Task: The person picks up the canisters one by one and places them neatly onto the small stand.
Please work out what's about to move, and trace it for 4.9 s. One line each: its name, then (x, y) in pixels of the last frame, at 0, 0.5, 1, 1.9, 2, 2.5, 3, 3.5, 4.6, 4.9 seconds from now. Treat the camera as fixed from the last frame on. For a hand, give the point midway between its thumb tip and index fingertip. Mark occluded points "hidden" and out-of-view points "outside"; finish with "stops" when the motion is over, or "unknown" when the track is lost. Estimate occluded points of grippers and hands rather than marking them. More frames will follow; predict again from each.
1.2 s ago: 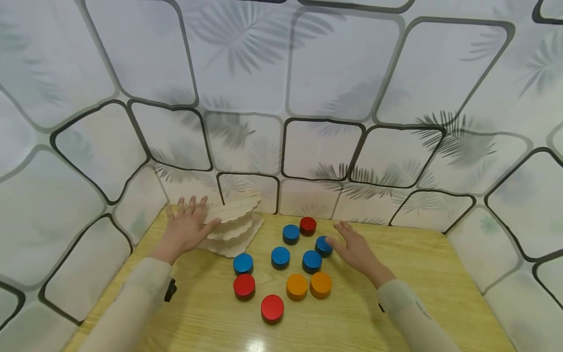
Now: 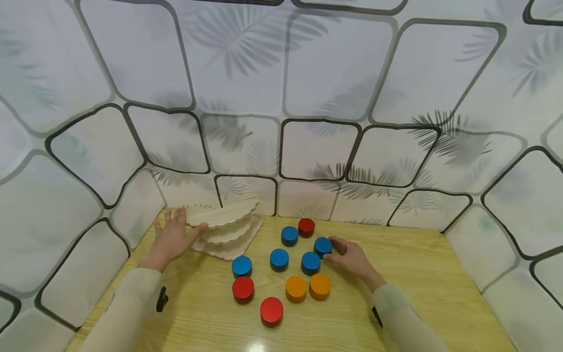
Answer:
blue round canister: (323, 247) (323, 247) (323, 247) (316, 233) (313, 231) (295, 224) (270, 220) (249, 217) (229, 212) (224, 210)
right hand: (326, 245) (324, 245) (323, 245) (315, 232) (311, 230) (294, 223) (269, 220) (249, 217) (227, 215) (221, 215)

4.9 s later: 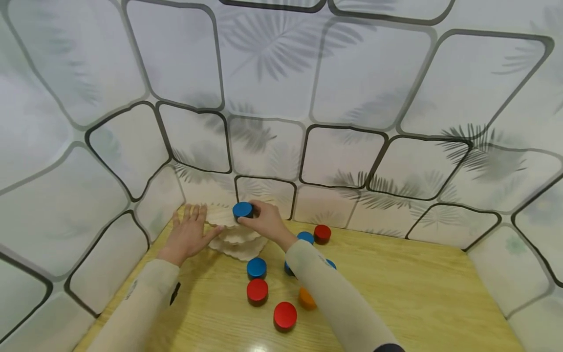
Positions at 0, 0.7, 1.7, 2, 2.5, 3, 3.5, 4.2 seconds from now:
blue round canister: (243, 211) (233, 206) (219, 204) stops
right hand: (240, 216) (232, 210) (218, 204) (217, 204) (219, 204) (236, 198) (262, 209) (306, 228)

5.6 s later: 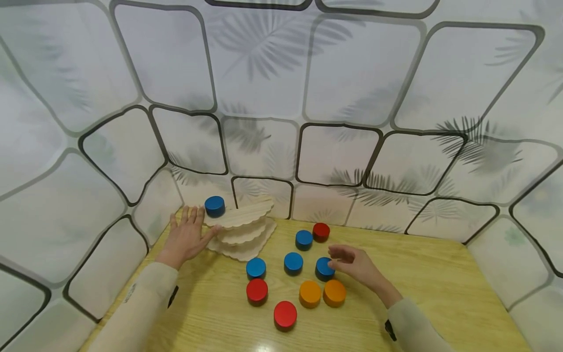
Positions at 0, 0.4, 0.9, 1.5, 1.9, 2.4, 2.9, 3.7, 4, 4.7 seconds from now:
blue round canister: (325, 269) (325, 269) (325, 269) (325, 268) (325, 268) (325, 268) (326, 268) (320, 258) (316, 254) (302, 245)
right hand: (329, 254) (329, 259) (329, 261) (326, 263) (325, 263) (325, 264) (325, 263) (319, 255) (315, 252) (303, 242)

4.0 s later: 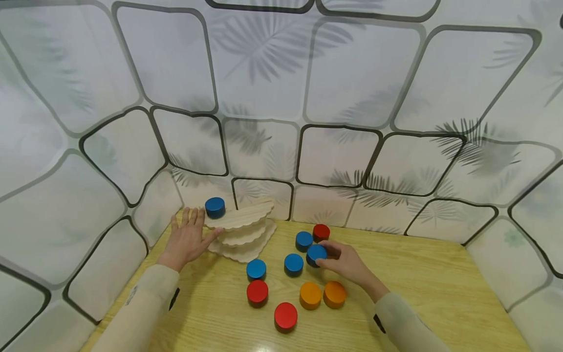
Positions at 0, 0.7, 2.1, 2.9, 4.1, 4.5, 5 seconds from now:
blue round canister: (317, 255) (303, 246) (275, 226) (259, 217) (241, 212) (238, 210) (235, 210)
right hand: (316, 253) (303, 243) (274, 222) (259, 214) (240, 209) (239, 206) (235, 206)

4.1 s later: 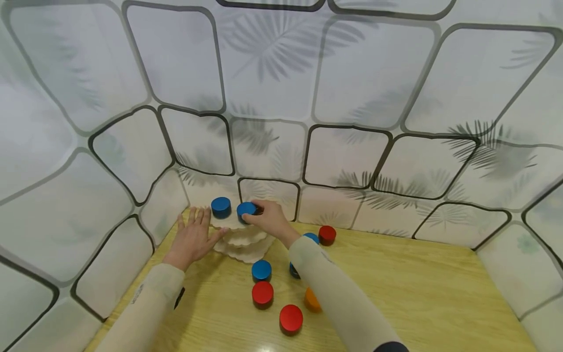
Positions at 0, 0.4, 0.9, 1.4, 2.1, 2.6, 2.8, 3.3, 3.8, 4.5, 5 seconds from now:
right hand: (246, 209) (244, 207) (241, 206) (239, 206) (239, 206) (239, 206) (243, 205) (258, 214) (284, 229) (309, 245) (325, 261)

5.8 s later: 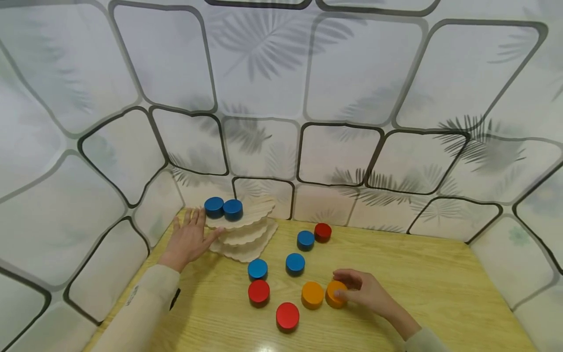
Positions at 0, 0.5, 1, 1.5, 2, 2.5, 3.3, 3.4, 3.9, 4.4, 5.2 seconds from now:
orange round canister: (337, 293) (337, 293) (338, 293) (333, 282) (319, 264) (304, 243) (279, 221) (276, 219) (265, 211) (260, 208) (255, 206)
right hand: (334, 281) (335, 286) (335, 288) (331, 276) (317, 258) (302, 241) (276, 219) (274, 217) (263, 208) (257, 205) (251, 204)

